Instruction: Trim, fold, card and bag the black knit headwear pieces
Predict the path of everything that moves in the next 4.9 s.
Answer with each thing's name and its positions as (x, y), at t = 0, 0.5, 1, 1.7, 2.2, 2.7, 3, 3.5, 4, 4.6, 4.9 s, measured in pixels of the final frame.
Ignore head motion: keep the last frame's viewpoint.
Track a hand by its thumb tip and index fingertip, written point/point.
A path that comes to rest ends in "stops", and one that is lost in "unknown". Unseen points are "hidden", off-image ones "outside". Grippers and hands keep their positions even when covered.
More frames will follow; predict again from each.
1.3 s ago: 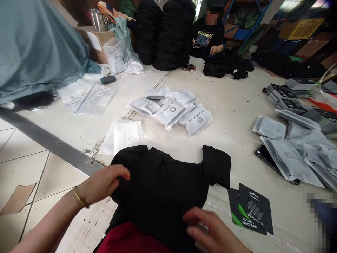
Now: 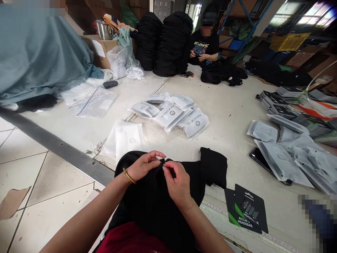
black knit balaclava: (160, 195) (163, 196) (162, 196) (163, 194) (164, 190) (169, 179) (170, 178) (183, 167) (185, 150) (195, 147) (195, 147)
small black knit headwear piece with white logo: (214, 167) (214, 167) (214, 167) (214, 167) (214, 167) (218, 164) (220, 163) (266, 167) (241, 167) (186, 166) (187, 166)
left hand: (162, 162)/(166, 158) (165, 161)/(167, 158) (165, 164)/(167, 158) (163, 162)/(164, 154) (160, 153)/(156, 151) (179, 191)/(181, 168) (179, 189)/(181, 167) (196, 177)/(192, 157) (190, 149)/(193, 146) (168, 158)/(165, 149) (166, 158)/(159, 147)
right hand: (166, 167)/(164, 164) (191, 169)/(191, 165) (186, 170)/(186, 163) (197, 168)/(196, 164) (204, 171)/(201, 170) (221, 166)/(229, 165) (216, 166)/(220, 168) (260, 172)/(262, 169) (229, 177)/(234, 166) (197, 170)/(203, 162) (198, 165)/(200, 160)

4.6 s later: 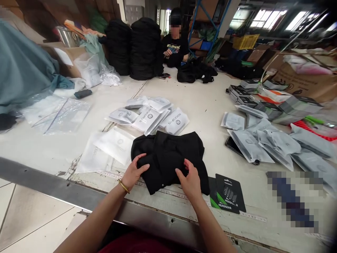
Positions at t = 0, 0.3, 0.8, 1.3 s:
small black knit headwear piece with white logo: (163, 169) (161, 170) (135, 188) (158, 177)
left hand: (149, 164)/(146, 154) (146, 164)/(140, 154) (121, 189)/(126, 177) (111, 202)/(121, 193)
right hand: (179, 169)/(184, 160) (175, 165)/(177, 160) (168, 159)/(165, 149) (201, 173)/(213, 175)

